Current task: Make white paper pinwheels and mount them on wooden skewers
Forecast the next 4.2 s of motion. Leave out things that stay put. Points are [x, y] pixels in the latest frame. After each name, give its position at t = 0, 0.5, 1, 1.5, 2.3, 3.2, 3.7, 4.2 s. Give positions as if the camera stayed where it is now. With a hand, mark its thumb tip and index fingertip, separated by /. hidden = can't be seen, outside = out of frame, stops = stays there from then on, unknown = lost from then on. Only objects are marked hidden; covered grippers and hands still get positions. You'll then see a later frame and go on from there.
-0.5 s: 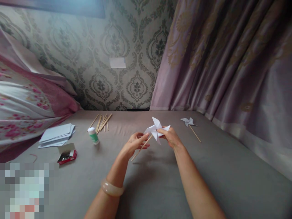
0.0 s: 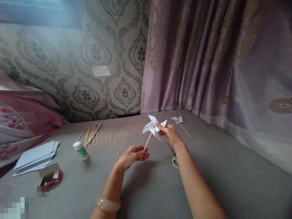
white paper pinwheel on wooden skewer: [154, 127] [151, 124] [145, 121] [144, 120] [145, 120] [146, 121] [142, 121] [126, 121]
left hand: [147, 151]/[148, 151] [148, 149]/[148, 149] [146, 146]/[146, 145] [145, 145]/[145, 144] [145, 146]/[146, 145] [145, 146]/[146, 145] [145, 145]/[145, 144] [139, 141]/[137, 139]
right hand: [157, 124]/[157, 128] [168, 124]/[159, 116] [158, 132]/[151, 131] [153, 137]/[147, 132] [156, 131]/[151, 127] [153, 138]/[146, 136] [152, 142]/[148, 143] [138, 147]/[138, 150]

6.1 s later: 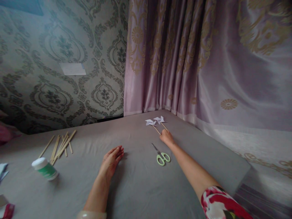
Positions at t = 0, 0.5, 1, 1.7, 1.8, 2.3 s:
left hand: [120, 148]/[121, 147] [119, 149]/[121, 147] [121, 149]/[122, 148] [127, 162]/[128, 160] [126, 165]/[127, 164] [104, 177]/[105, 179]

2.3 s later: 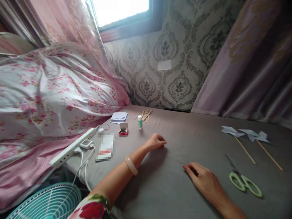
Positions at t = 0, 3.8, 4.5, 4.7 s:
square white paper sheet: [120, 116] [120, 114] [118, 103] [130, 107]
left hand: [167, 143]/[166, 145] [117, 111]/[117, 112] [110, 104]/[110, 104] [119, 107]/[118, 107]

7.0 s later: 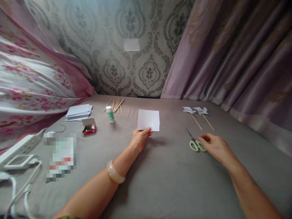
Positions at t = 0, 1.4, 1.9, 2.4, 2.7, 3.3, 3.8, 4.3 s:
square white paper sheet: [149, 120] [140, 114] [141, 111] [146, 114] stops
green-handled scissors: [194, 141] [174, 125] [160, 149] [160, 147] [160, 146] stops
left hand: [153, 128]/[150, 129] [147, 124]/[144, 126] [147, 123]/[143, 125] [152, 126]/[149, 128] [153, 127]/[150, 129] stops
right hand: [199, 138]/[199, 140] [166, 128]/[168, 135] [153, 152]/[154, 159] [153, 150]/[159, 162] [153, 150]/[160, 161] [153, 149]/[162, 160] stops

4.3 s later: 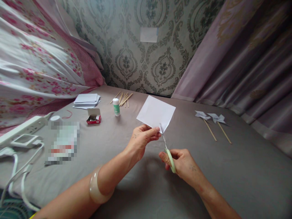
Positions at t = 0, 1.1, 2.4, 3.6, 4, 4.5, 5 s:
square white paper sheet: [156, 113] [159, 119] [164, 131] [154, 115] stops
green-handled scissors: [167, 150] [168, 149] [186, 138] [166, 153] [167, 152] stops
right hand: [158, 153]/[166, 167] [158, 152]/[167, 165] [174, 139]/[177, 150] [158, 154]/[162, 167] [158, 154]/[164, 168] [159, 154]/[165, 168] [158, 154]/[165, 166]

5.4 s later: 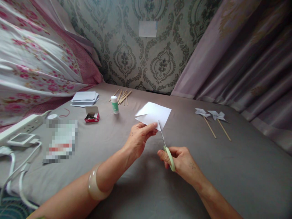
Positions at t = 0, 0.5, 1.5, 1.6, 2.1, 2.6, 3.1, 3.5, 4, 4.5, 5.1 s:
square white paper sheet: [153, 115] [159, 117] [158, 117] [158, 117] [159, 120] [162, 124] [166, 127] [169, 123] [150, 108] [156, 114] [155, 113]
green-handled scissors: [166, 147] [167, 146] [166, 147] [166, 147] [189, 135] [192, 134] [190, 134] [183, 139] [164, 148] stops
left hand: [159, 124]/[155, 127] [163, 128]/[160, 130] [158, 122]/[156, 122] [158, 122]/[156, 122] [156, 124]/[155, 122] [160, 127]/[159, 125] [161, 126]/[161, 127] [169, 137]/[169, 135] [154, 120]/[150, 123] [159, 125]/[157, 126] [159, 125]/[157, 126]
right hand: [156, 151]/[165, 164] [157, 150]/[165, 162] [156, 149]/[165, 163] [156, 150]/[165, 163] [180, 133]/[175, 142] [180, 134]/[179, 140] [177, 136]/[179, 145] [171, 137]/[170, 143] [157, 147]/[158, 160] [155, 150]/[161, 165] [154, 151]/[162, 164]

